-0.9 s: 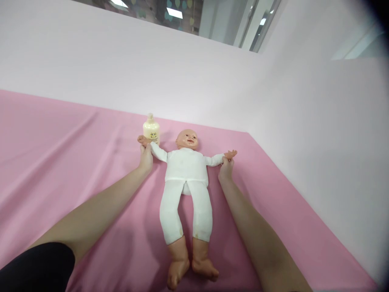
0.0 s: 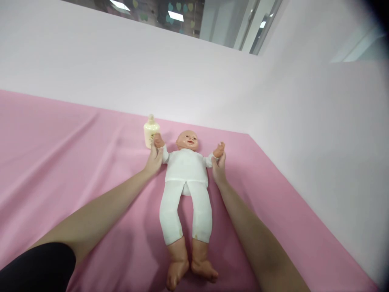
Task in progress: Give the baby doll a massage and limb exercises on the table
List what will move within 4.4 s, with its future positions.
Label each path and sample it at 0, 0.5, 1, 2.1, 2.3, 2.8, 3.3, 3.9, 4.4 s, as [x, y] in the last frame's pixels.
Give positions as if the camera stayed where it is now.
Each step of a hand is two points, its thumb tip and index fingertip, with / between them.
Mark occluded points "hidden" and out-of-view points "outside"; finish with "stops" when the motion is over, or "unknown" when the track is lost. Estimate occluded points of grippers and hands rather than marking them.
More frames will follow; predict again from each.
left hand: [162, 147]/[159, 137] [153, 143]/[149, 137] [176, 158]/[181, 152] [156, 146]/[153, 144] [170, 152]/[169, 146] [170, 154]/[166, 147] [167, 154]/[166, 146] [168, 154]/[169, 148] [169, 153]/[164, 140]
right hand: [213, 156]/[221, 145] [222, 157]/[228, 149] [202, 162]/[203, 151] [220, 157]/[228, 147] [209, 159]/[213, 146] [206, 160]/[211, 148] [210, 159]/[213, 150] [207, 161]/[209, 152] [206, 160]/[219, 147]

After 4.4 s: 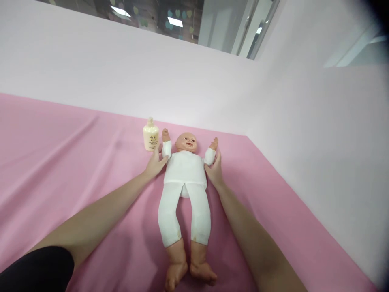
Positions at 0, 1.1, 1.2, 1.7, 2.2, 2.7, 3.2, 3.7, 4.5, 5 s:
left hand: [168, 155]/[163, 143] [175, 163]/[177, 151] [173, 159]/[173, 145] [167, 156]/[167, 148] [167, 157]/[168, 148] [168, 158]/[167, 150] [167, 158]/[166, 149] [174, 163]/[172, 151] [171, 158]/[164, 143] [167, 156]/[166, 148]
right hand: [205, 162]/[218, 149] [200, 167]/[205, 152] [203, 164]/[209, 150] [207, 161]/[210, 151] unknown

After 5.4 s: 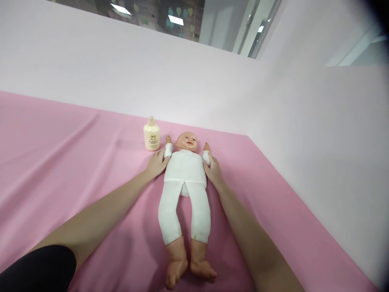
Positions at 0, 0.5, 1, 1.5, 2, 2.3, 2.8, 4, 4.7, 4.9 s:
left hand: [169, 156]/[167, 148] [169, 156]/[167, 150] [170, 157]/[166, 144] [176, 167]/[177, 157] [174, 159]/[173, 146] [168, 156]/[165, 141] [168, 157]/[167, 148] [174, 159]/[174, 148] [168, 157]/[166, 143] [169, 157]/[167, 144]
right hand: [205, 161]/[208, 151] [205, 162]/[207, 152] [205, 161]/[215, 149] [198, 167]/[202, 155] [203, 162]/[208, 149] [206, 162]/[212, 148] stops

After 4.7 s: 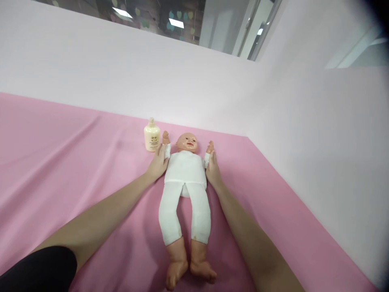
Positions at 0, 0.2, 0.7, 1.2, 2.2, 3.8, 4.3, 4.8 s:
left hand: [168, 158]/[167, 144] [169, 158]/[168, 145] [169, 158]/[167, 149] [170, 160]/[167, 144] [172, 148]/[171, 141] [138, 155]/[140, 154] [141, 155]/[138, 154] [156, 154]/[152, 149]

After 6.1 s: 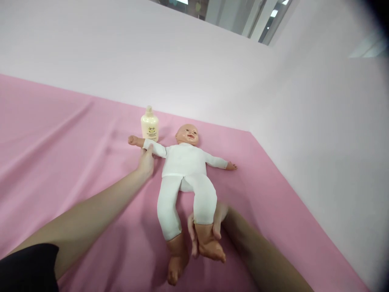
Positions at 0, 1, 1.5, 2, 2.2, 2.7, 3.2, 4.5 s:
left hand: [152, 144]/[151, 140] [175, 160]/[182, 156] [152, 144]/[152, 140] [159, 147]/[159, 140] [176, 162]/[179, 154] [174, 158]/[177, 150] unknown
right hand: [224, 238]/[200, 242] [208, 173]/[201, 182] [224, 230]/[204, 239] [222, 232]/[202, 234] [218, 185]/[204, 196] [209, 182]/[197, 191] [216, 243]/[191, 234] [211, 205]/[191, 212]

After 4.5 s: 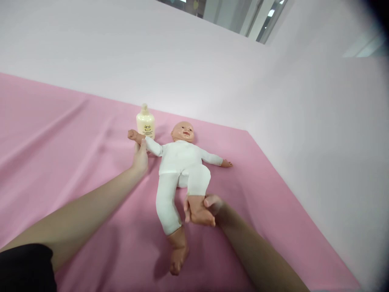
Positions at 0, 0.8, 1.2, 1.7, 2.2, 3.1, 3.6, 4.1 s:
left hand: [144, 139]/[145, 135] [169, 156]/[168, 146] [173, 161]/[175, 151] [146, 139]/[147, 137] [158, 147]/[159, 138] [157, 144]/[157, 140] [159, 147]/[160, 140] [174, 165]/[180, 157]
right hand: [207, 203]/[186, 210] [212, 181]/[197, 190] [204, 173]/[193, 180] unknown

